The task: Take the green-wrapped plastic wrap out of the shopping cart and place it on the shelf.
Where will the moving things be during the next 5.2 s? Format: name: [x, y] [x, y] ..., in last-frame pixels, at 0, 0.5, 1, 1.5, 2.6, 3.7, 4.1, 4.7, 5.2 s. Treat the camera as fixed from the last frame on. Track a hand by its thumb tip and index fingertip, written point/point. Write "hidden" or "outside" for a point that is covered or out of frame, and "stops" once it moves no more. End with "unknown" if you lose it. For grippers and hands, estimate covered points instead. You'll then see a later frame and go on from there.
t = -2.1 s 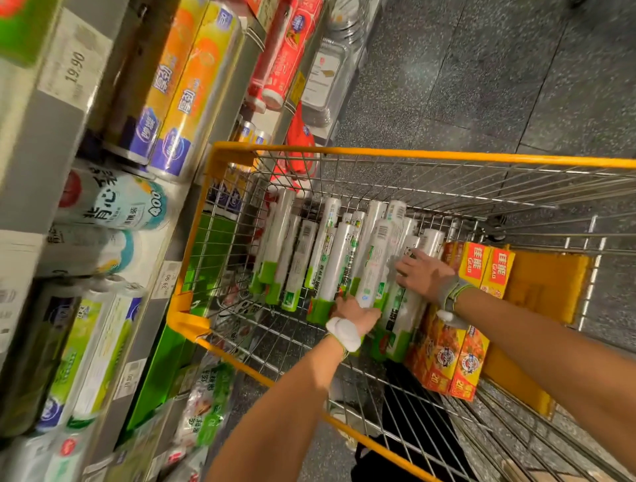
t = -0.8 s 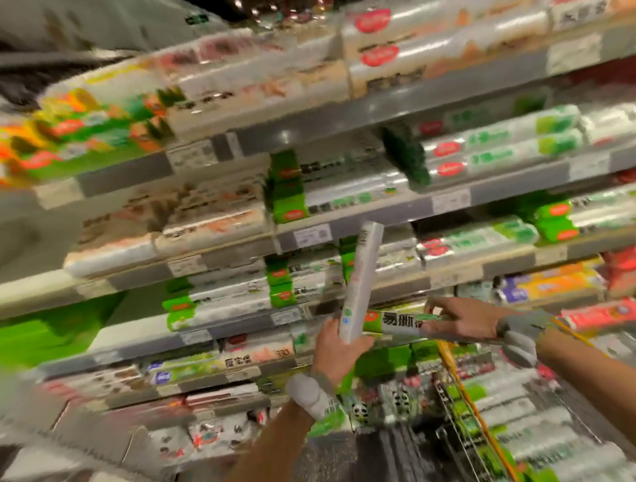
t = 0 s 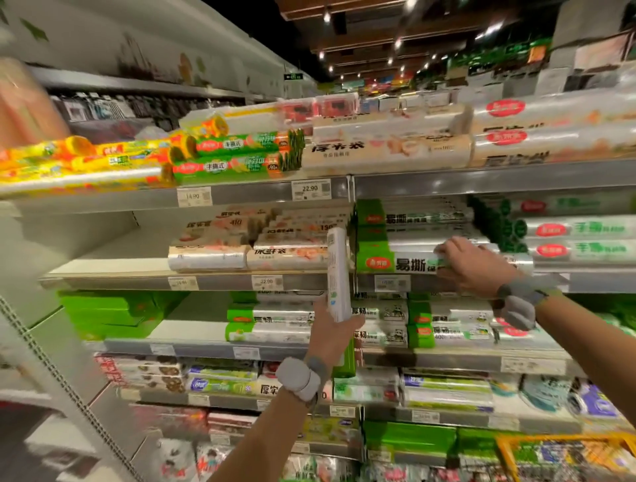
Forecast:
green-ended plastic wrap roll: [442, 263] [419, 226] [416, 222] [416, 220] [418, 216] [418, 216] [418, 216] hidden hidden
green-ended plastic wrap roll: [340, 293] [344, 265] [350, 263] [356, 261] [385, 248] [427, 226] [418, 230] [422, 228] [423, 227]
left hand: [364, 316]/[334, 293] [363, 283]/[339, 250] [366, 277]/[346, 246] [370, 278]/[352, 247] [344, 265]/[335, 252] [386, 266]/[384, 256] [382, 260]/[374, 250] [383, 232]/[372, 241] [370, 234]/[362, 217]
right hand: [436, 267]/[437, 247] [427, 232]/[422, 214] [426, 223]/[420, 214] [413, 228]/[414, 213] [395, 251]/[384, 234] [429, 224]/[428, 212] [419, 227]/[414, 219] [461, 234]/[473, 245] [460, 235]/[473, 241]

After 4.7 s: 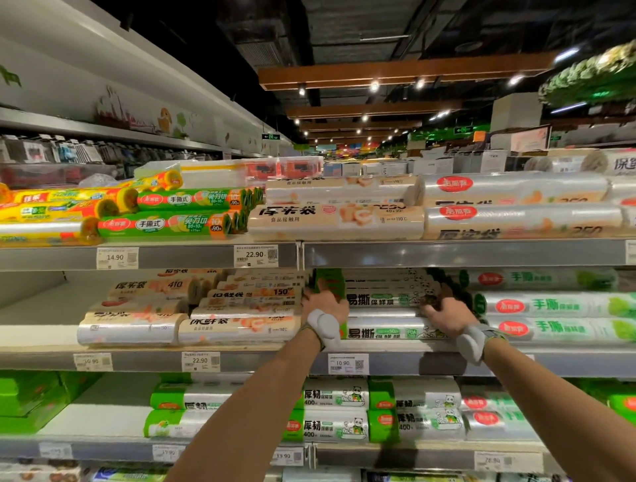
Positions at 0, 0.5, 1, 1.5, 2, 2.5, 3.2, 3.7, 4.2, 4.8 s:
green-ended plastic wrap roll: [383, 299] [384, 298] [384, 298] [377, 285] hidden hidden hidden hidden hidden hidden
left hand: [341, 301]/[330, 311] [328, 303]/[320, 283] [331, 306]/[319, 300] [421, 327]/[418, 305] outside outside outside outside outside outside
right hand: [424, 305]/[438, 317] [423, 306]/[437, 313] [422, 306]/[436, 314] [452, 335]/[458, 313] outside outside outside outside outside outside

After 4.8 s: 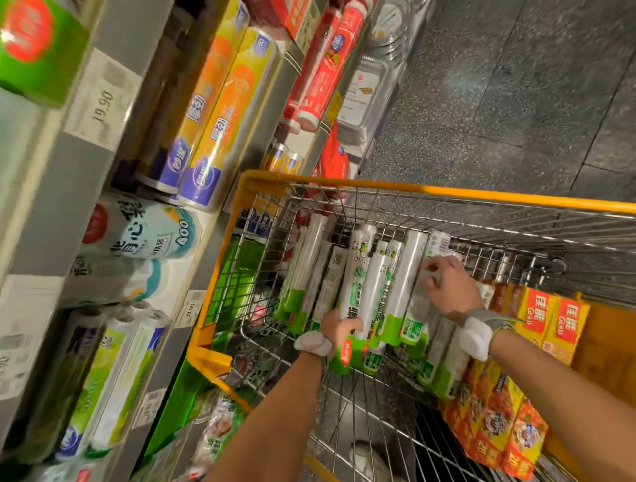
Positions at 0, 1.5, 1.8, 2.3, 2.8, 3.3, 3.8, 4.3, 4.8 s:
green-ended plastic wrap roll: [352, 301] [343, 300] [358, 302] [367, 317] [328, 297] [323, 289] [378, 310] [412, 323] [341, 345]
left hand: [359, 327]/[356, 323] [362, 329]/[350, 320] [375, 337]/[362, 334] [376, 336]/[367, 333] [340, 324]/[333, 313] [339, 316]/[325, 312] [389, 337]/[373, 325] [418, 338]/[398, 330] [298, 399]/[278, 349]
right hand: [428, 277]/[422, 265] [392, 255]/[384, 241] [441, 301]/[416, 271] [402, 311]/[399, 302] [385, 314]/[388, 296] [424, 318]/[453, 303] [439, 318]/[443, 312] [450, 311]/[442, 313] [378, 278]/[382, 281]

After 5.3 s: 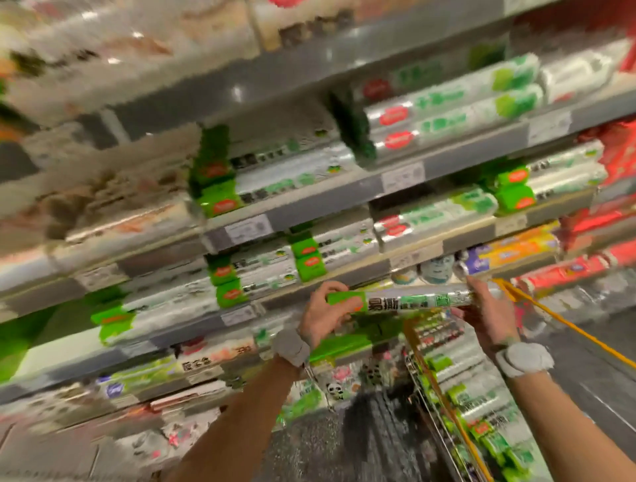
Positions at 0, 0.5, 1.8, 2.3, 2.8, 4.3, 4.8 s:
green-ended plastic wrap roll: [409, 299] [292, 242] [261, 158] [261, 156] [241, 158] hidden hidden
yellow-rimmed wire shopping cart: [527, 398] [527, 398] [527, 398] [527, 398] [527, 398] outside outside
left hand: [353, 301]/[342, 295] [218, 259]/[205, 252] [200, 189]/[187, 176] [209, 187]/[182, 169] [387, 246]/[388, 232] [363, 459]/[366, 458] outside
right hand: [462, 270]/[463, 281] [369, 215]/[363, 220] [320, 152]/[332, 130] [318, 156]/[334, 125] [404, 253]/[399, 238] outside outside

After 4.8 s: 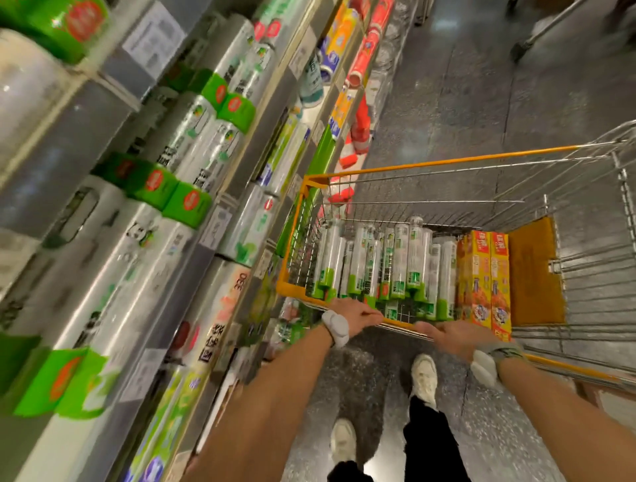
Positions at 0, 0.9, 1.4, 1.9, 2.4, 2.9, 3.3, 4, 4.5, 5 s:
yellow-rimmed wire shopping cart: [452, 258] [417, 415] [404, 396] stops
green-ended plastic wrap roll: hidden hidden [393, 361] [393, 361] [393, 357] [385, 358] [287, 415] outside outside outside
green-ended plastic wrap roll: hidden hidden [375, 363] [375, 363] [375, 359] [355, 371] [198, 458] outside outside outside
left hand: [382, 319]/[376, 319] [321, 473]/[321, 459] [319, 449]/[314, 448] [366, 396]/[364, 401] [382, 385]/[359, 370] [381, 406]/[352, 378] outside/[220, 472] outside outside outside
right hand: [414, 321]/[436, 349] outside [360, 475]/[379, 474] [398, 407]/[404, 421] [385, 352]/[408, 356] [381, 352]/[383, 364] [270, 408]/[281, 422] outside outside outside

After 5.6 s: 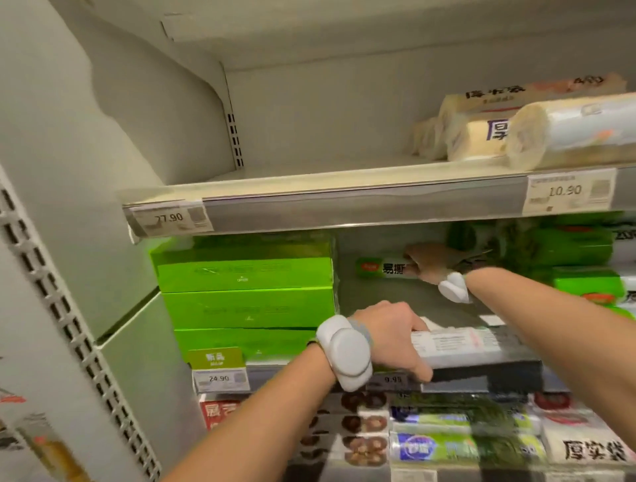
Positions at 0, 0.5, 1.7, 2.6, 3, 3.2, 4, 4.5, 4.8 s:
green-ended plastic wrap roll: [409, 267] [385, 251] [380, 247] stops
green-ended plastic wrap roll: [447, 348] [411, 326] [413, 325] [420, 319] [419, 316] [415, 307] [391, 255] stops
left hand: [430, 374]/[426, 351] [417, 348]/[396, 331] [415, 348]/[403, 327] [420, 340]/[416, 302] [406, 327]/[406, 305] [398, 310]/[395, 282] [407, 313]/[405, 308] [401, 311]/[403, 312] [400, 310]/[402, 312]
right hand: [402, 268]/[409, 261] [379, 246]/[382, 248] [378, 258]/[380, 253] [437, 329]/[427, 305] [434, 333]/[421, 304] [423, 316]/[421, 297] [394, 258]/[385, 242] [391, 257]/[383, 241] [389, 256]/[381, 239]

